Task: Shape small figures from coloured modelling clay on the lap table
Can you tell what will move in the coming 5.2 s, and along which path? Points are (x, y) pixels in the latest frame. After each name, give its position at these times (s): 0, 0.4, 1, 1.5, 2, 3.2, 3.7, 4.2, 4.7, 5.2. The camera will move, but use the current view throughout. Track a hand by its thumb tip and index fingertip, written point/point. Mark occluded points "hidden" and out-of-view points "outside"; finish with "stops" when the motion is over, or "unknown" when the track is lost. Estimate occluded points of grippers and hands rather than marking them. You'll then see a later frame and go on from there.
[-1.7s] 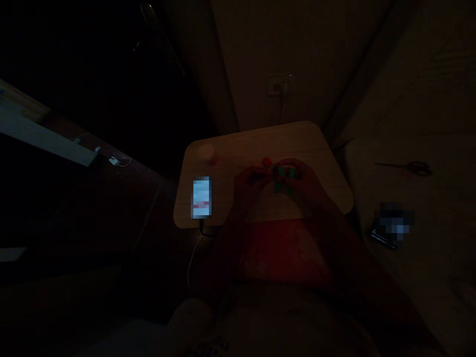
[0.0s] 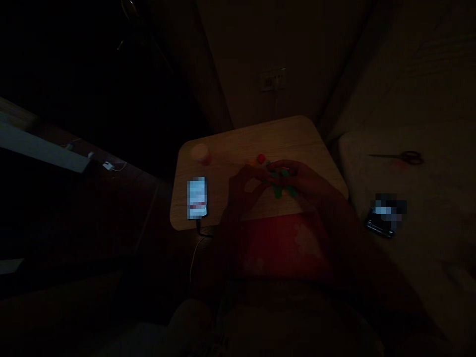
green clay figure: (283, 181) (284, 180) (283, 180) (282, 180) (283, 179) (283, 178) (284, 178) (279, 176) (296, 169) (302, 167)
left hand: (275, 185)/(269, 179) (274, 182)/(271, 177) (272, 181)/(271, 179) (270, 182)/(270, 182) (274, 185)/(269, 176) (274, 181)/(271, 178) (273, 184)/(270, 181) (267, 176)/(261, 173) (261, 166)/(260, 170) (275, 169)/(273, 167)
right hand: (271, 183)/(269, 170) (273, 178)/(274, 167) (272, 180)/(273, 168) (271, 180)/(273, 169) (272, 180)/(274, 168) (272, 180)/(274, 168) (272, 183)/(273, 167) (281, 176)/(281, 164) (301, 166)/(299, 160) (306, 171)/(302, 162)

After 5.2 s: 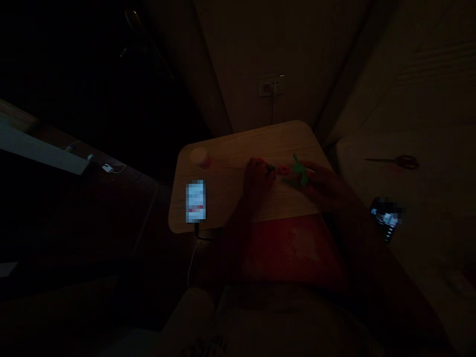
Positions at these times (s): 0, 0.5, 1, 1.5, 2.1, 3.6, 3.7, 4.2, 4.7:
green clay figure: (300, 171) (296, 173) (291, 174) (288, 178) (290, 177) (284, 179) (284, 179) (284, 176) (270, 165)
dark blue clay piece: (270, 170) (277, 174) (270, 178) (268, 178) (266, 179) (261, 178) (261, 178) (266, 180) (259, 174)
left hand: (273, 172)/(271, 171) (285, 175)/(282, 172) (284, 176)/(280, 176) (281, 176)/(276, 176) (283, 173)/(276, 176) (278, 168)/(273, 173) (277, 168)/(273, 173) (269, 168)/(268, 171) (253, 156)/(254, 164)
right hand: (304, 175)/(299, 166) (299, 174)/(294, 168) (288, 183)/(291, 171) (282, 183)/(284, 173) (287, 177)/(283, 171) (281, 181)/(274, 174) (282, 180)/(275, 172) (283, 175)/(277, 170) (274, 166)/(274, 148)

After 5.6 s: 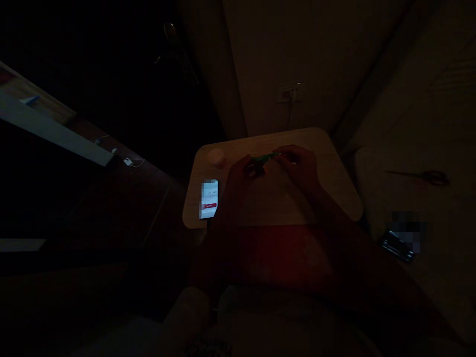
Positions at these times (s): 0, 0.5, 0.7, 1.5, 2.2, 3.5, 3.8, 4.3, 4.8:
green clay figure: (263, 159) (255, 159) (256, 164) (248, 175) stops
dark blue clay piece: (259, 170) (252, 168) (247, 171) (242, 181) stops
orange clay lump: hidden hidden hidden hidden hidden (271, 185) (271, 188) (278, 186) (280, 194)
left hand: (251, 153)/(253, 159) (246, 153)/(248, 155) (244, 158)/(244, 163) (236, 171)/(237, 174) (234, 174)/(236, 170) (278, 185)/(276, 191) (279, 187)/(274, 195) (278, 186)/(281, 194) (283, 190)/(284, 196)
right hand: (274, 156)/(273, 154) (267, 158)/(266, 153) (266, 162)/(262, 159) (258, 171)/(255, 170) (260, 173)/(257, 167) (272, 192)/(272, 187) (270, 195)/(274, 194) (280, 187)/(283, 194) (278, 190)/(280, 198)

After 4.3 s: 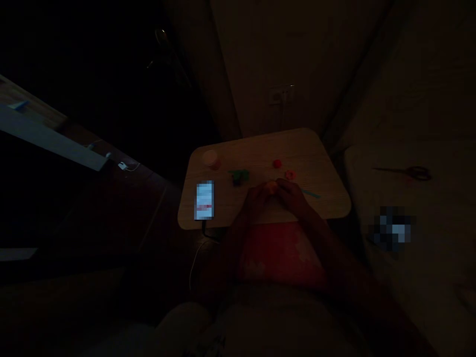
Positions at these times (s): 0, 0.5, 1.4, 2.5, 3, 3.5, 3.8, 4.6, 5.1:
red clay lump: (277, 164) (277, 164) (277, 164) (277, 164) (276, 165) (289, 176) (288, 176) (279, 186) (279, 187)
orange clay lump: (271, 185) (273, 193) (270, 188) (265, 186) (266, 184) (273, 174) (273, 168) stops
left hand: (270, 186)/(274, 193) (275, 189)/(277, 195) (266, 182)/(267, 191) (265, 185)/(268, 186) (266, 189)/(268, 178) (272, 179)/(275, 168) (272, 176)/(277, 165) (281, 190)/(278, 186) (281, 192)/(279, 190)
right hand: (272, 186)/(276, 193) (270, 189)/(273, 197) (270, 192)/(267, 185) (276, 165)/(274, 160) (277, 164)/(273, 162) (294, 174)/(288, 172) (292, 175)/(287, 174) (276, 189)/(282, 177) (276, 188)/(282, 172)

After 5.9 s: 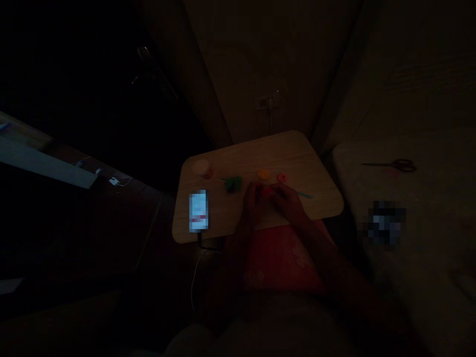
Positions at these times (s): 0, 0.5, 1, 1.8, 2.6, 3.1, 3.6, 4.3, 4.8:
red clay lump: (266, 191) (265, 201) (273, 206) (268, 198) (265, 201) (266, 201) (265, 199) (253, 191) (191, 156)
left hand: (269, 192)/(266, 191) (264, 193)/(267, 202) (270, 197)/(274, 209) (266, 195)/(267, 203) (263, 194)/(263, 207) (266, 194)/(265, 206) (263, 193)/(262, 204) (252, 186)/(252, 189) (193, 157)/(189, 152)
right hand: (268, 192)/(268, 192) (261, 200)/(264, 202) (269, 201)/(274, 208) (266, 196)/(272, 207) (267, 197)/(268, 209) (266, 197)/(269, 207) (267, 198)/(272, 205) (273, 190)/(269, 197) (269, 194)/(265, 198)

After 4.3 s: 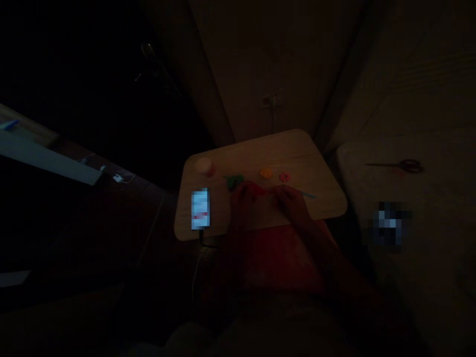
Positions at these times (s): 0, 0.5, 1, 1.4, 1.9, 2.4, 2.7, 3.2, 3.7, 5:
red clay lump: (254, 189) (193, 153) (194, 153) (195, 153) (193, 154) (229, 164) (277, 182) (273, 190) stops
left hand: (254, 184)/(253, 187) (195, 154)/(191, 150) unknown
right hand: (274, 189)/(271, 195) (271, 192)/(267, 196) (270, 193)/(265, 197) (270, 193)/(265, 198) (270, 193)/(265, 198) (269, 194)/(266, 193) (277, 189)/(277, 180) (276, 191)/(278, 193) (269, 194)/(271, 187) (270, 192)/(271, 195)

